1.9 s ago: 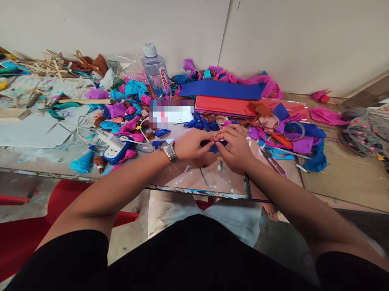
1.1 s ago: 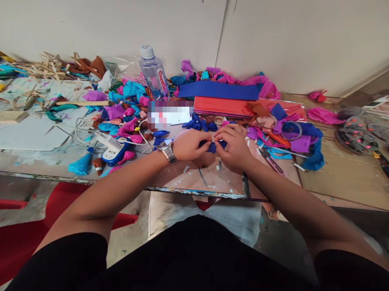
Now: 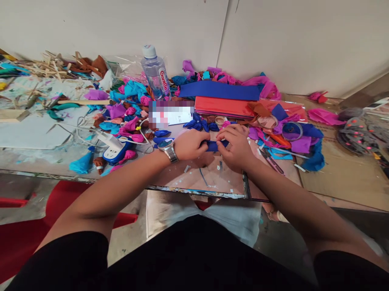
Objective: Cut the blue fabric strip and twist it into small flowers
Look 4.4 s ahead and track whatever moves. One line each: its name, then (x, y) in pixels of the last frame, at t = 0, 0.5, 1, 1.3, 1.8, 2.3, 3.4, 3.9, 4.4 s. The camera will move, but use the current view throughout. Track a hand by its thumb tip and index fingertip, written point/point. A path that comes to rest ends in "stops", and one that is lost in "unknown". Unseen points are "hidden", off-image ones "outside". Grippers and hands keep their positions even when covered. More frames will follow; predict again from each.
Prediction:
narrow blue fabric strip: (213, 146) (212, 146) (213, 143) (213, 142) (212, 142) (213, 137) (211, 148) stops
left hand: (205, 144)/(207, 145) (205, 144)/(206, 145) (205, 137)/(203, 140) (206, 138)/(204, 138) (201, 137)/(202, 138) (197, 131)/(197, 132) (209, 145)/(206, 150) (202, 139)/(198, 143) (208, 148)/(205, 152)
right hand: (218, 142)/(218, 144) (217, 142)/(217, 144) (221, 138)/(221, 140) (221, 138)/(221, 140) (223, 138)/(223, 139) (227, 134)/(227, 136) (217, 143)/(215, 144) (217, 145)/(216, 146) (213, 147)/(211, 147)

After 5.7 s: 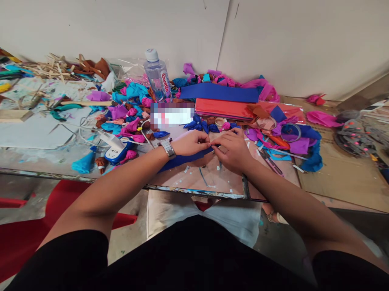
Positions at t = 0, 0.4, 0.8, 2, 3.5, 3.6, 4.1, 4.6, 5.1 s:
narrow blue fabric strip: (202, 154) (209, 149) (211, 149) (212, 150) (202, 151) (202, 150) (208, 150) (212, 149) (212, 146)

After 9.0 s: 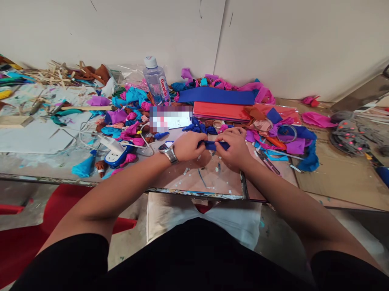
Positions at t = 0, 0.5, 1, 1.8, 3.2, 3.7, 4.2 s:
narrow blue fabric strip: (210, 146) (211, 148) (208, 152) (203, 152) (210, 149) stops
left hand: (203, 145)/(205, 145) (209, 146)/(207, 149) (210, 148)/(206, 153) (212, 144)/(207, 152) (211, 145)/(208, 149) stops

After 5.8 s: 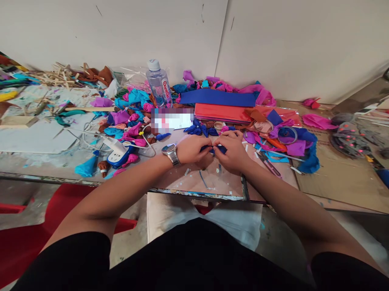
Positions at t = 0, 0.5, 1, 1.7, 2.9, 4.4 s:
narrow blue fabric strip: (212, 150) (212, 149) (209, 144) (210, 145) (211, 150) (202, 154)
left hand: (209, 149)/(209, 150) (206, 148)/(208, 147) (199, 138)/(201, 140) (198, 139)/(202, 139) (209, 147)/(207, 150) (207, 151)/(207, 155)

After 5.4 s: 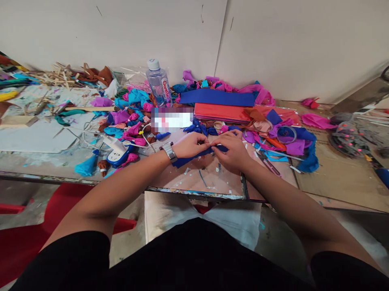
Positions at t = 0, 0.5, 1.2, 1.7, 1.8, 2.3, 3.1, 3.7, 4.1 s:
narrow blue fabric strip: (203, 153) (206, 152) (212, 152) stops

